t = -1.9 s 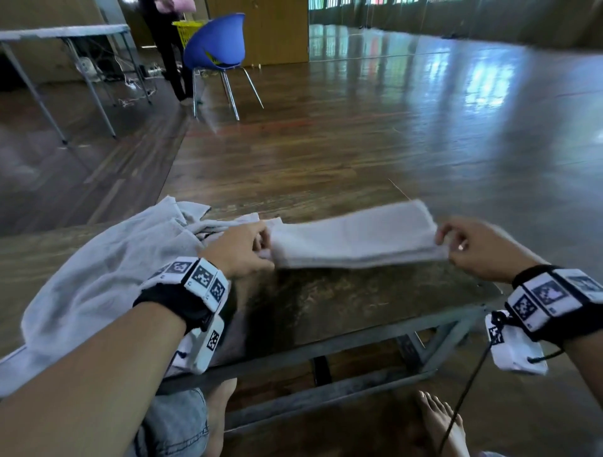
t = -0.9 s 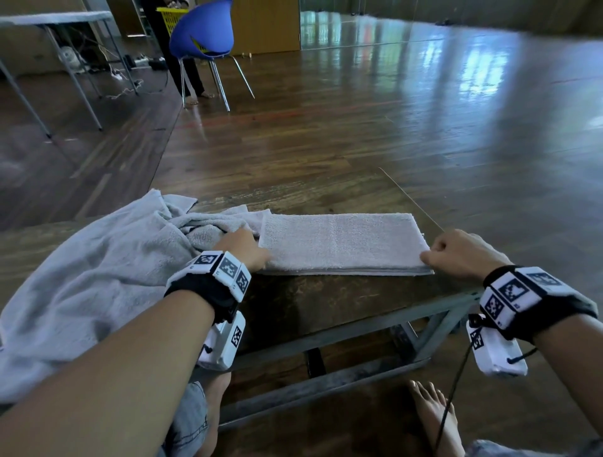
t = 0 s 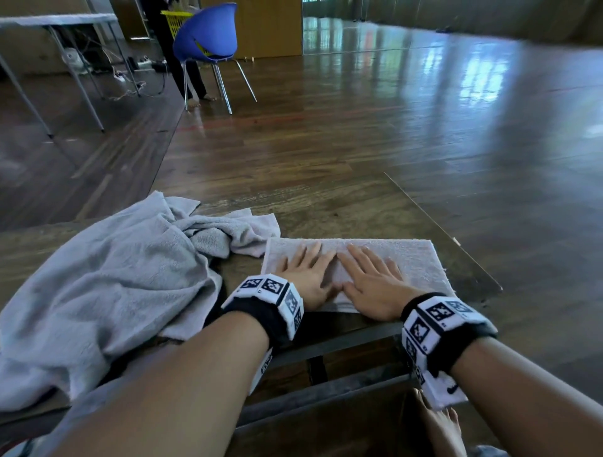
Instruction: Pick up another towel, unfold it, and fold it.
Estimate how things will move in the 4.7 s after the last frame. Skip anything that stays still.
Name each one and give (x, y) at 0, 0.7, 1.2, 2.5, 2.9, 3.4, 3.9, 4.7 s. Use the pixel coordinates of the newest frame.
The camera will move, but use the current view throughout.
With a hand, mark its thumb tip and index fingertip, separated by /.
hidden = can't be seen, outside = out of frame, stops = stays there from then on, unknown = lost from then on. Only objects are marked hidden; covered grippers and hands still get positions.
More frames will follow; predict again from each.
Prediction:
light towel with checkered stripe: (353, 271) (356, 274) (353, 274) (355, 265) (353, 279) (360, 277) (350, 275) (331, 283)
left hand: (340, 282)/(331, 249) (338, 296)/(316, 244) (332, 296)/(307, 242) (317, 281)/(307, 292) (323, 261)/(304, 277) (329, 254)/(314, 273) (331, 253)/(319, 251) (327, 271)/(320, 246)
right hand: (342, 282)/(339, 250) (349, 283)/(366, 244) (372, 274)/(405, 242) (370, 252)/(388, 282) (378, 257)/(386, 275) (388, 255)/(394, 273) (378, 262)/(380, 254) (338, 273)/(345, 247)

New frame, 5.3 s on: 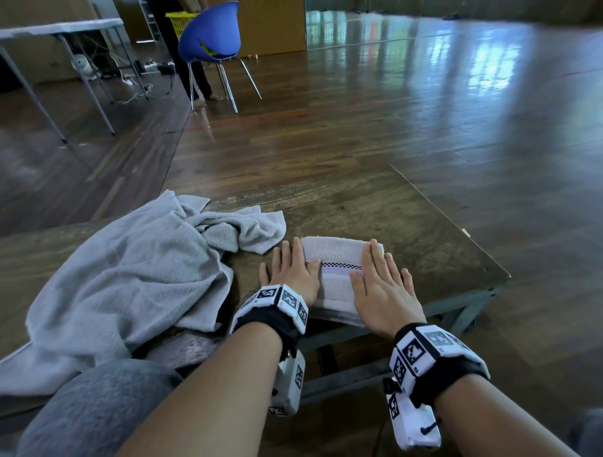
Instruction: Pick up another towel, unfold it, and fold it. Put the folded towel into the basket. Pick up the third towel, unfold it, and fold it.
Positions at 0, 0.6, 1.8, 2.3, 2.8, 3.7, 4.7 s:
light towel with checkered stripe: (337, 276) (341, 281) outside outside outside outside hidden
left hand: (314, 258)/(296, 238) (312, 268)/(296, 272) outside outside outside outside (172, 322)/(156, 299)
right hand: (356, 270)/(368, 243) (355, 282)/(365, 253) outside outside outside outside (205, 289)/(210, 289)

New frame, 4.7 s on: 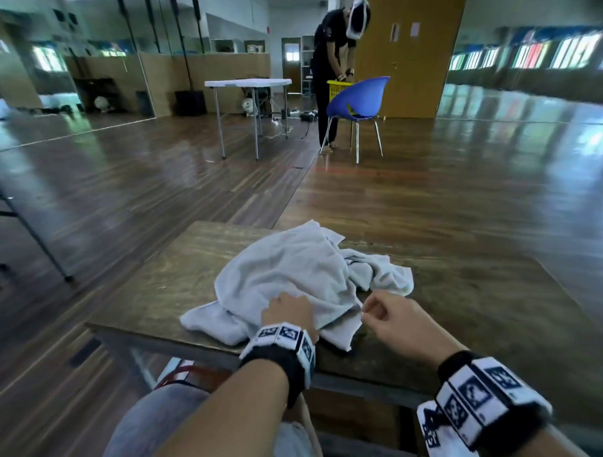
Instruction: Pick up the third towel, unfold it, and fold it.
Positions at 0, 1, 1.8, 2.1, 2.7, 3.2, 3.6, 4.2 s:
grey towel with checkered stripe: (287, 278) (450, 252) (481, 288) (484, 309) (491, 333) (498, 319) (499, 332) (510, 298)
left hand: (314, 329)/(303, 306) (454, 207)/(456, 226) (431, 250)/(427, 266) (480, 287)/(479, 276) (516, 284)/(502, 292) (495, 274)/(484, 285) (508, 299)/(509, 295) (427, 240)/(442, 245)
right hand: (361, 314)/(364, 316) (462, 263)/(507, 215) (526, 278)/(562, 245) (521, 298)/(516, 300) (506, 292)/(501, 278) (523, 308)/(548, 257) (530, 289)/(548, 296) outside

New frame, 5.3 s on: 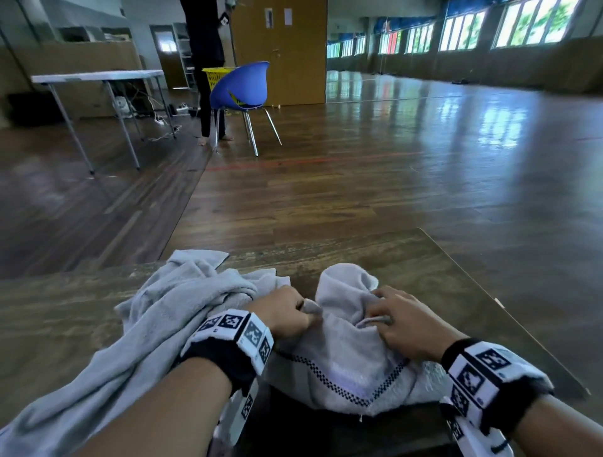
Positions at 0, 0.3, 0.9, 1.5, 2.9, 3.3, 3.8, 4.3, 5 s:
grey towel with checkered stripe: (349, 349) (340, 359) (339, 178) (364, 228) (411, 367) (391, 364) (411, 377) (406, 381) (418, 386)
left hand: (323, 314)/(308, 328) (327, 306)/(299, 318) (280, 164)/(284, 165) (305, 210)/(297, 235) (321, 280)/(315, 290) (326, 264)/(322, 261) (436, 299)/(425, 279) (427, 332)/(399, 319) (428, 270)/(415, 277)
right hand: (368, 321)/(355, 326) (350, 309)/(356, 317) (424, 149)/(421, 148) (441, 209)/(444, 225) (499, 285)/(513, 306) (441, 289)/(443, 283) (419, 287)/(426, 271) (444, 260)/(447, 285) (425, 271)/(428, 270)

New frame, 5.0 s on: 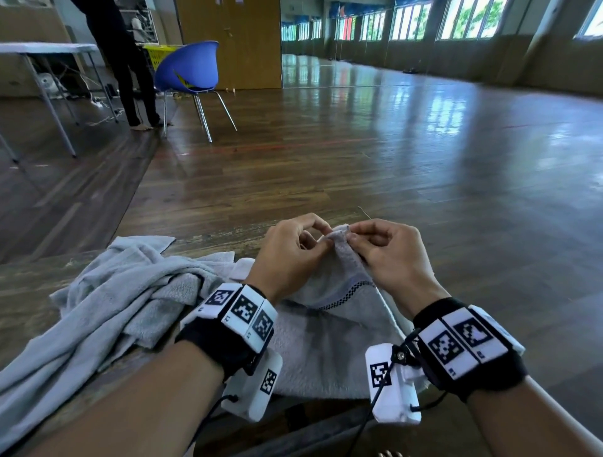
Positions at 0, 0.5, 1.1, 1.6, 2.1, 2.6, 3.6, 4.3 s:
grey towel with checkered stripe: (334, 330) (337, 331) (335, 330) (334, 311) (333, 315) (337, 313) (355, 323) (339, 308)
left hand: (341, 233)/(333, 241) (343, 232)/(337, 237) (343, 240)/(338, 247) (288, 252)/(279, 258) (252, 248)/(250, 256) (268, 233)/(269, 226) (269, 317)/(264, 321) (266, 287)/(262, 289)
right hand: (343, 236)/(345, 235) (348, 238)/(348, 237) (336, 238)/(344, 244) (400, 200)/(405, 209) (412, 221)/(418, 232) (427, 219)/(430, 230) (448, 300)/(453, 314) (396, 267)/(401, 271)

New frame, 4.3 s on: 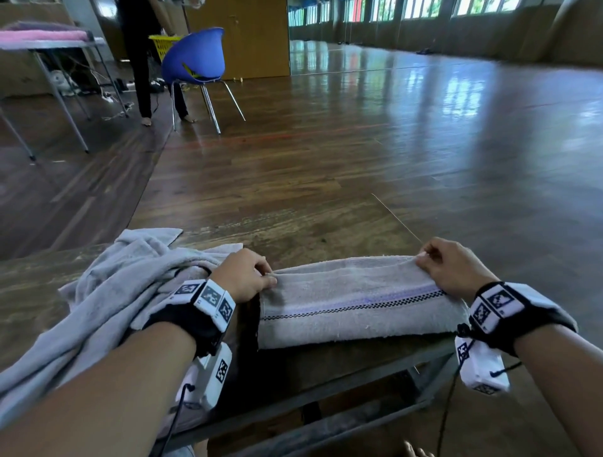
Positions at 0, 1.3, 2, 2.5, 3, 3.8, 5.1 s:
grey towel with checkered stripe: (353, 302) (354, 229) (363, 268) (358, 269) (358, 308) stops
left hand: (276, 280)/(272, 282) (264, 260)/(267, 251) (278, 268)/(263, 277) (323, 302)/(324, 283) (358, 321)/(346, 273) (326, 334)/(300, 269) (330, 307)/(294, 281)
right hand: (415, 258)/(420, 262) (448, 254)/(450, 243) (453, 279)/(471, 293) (398, 300)/(392, 289) (347, 317)/(340, 275) (381, 334)/(402, 269) (358, 323)/(371, 291)

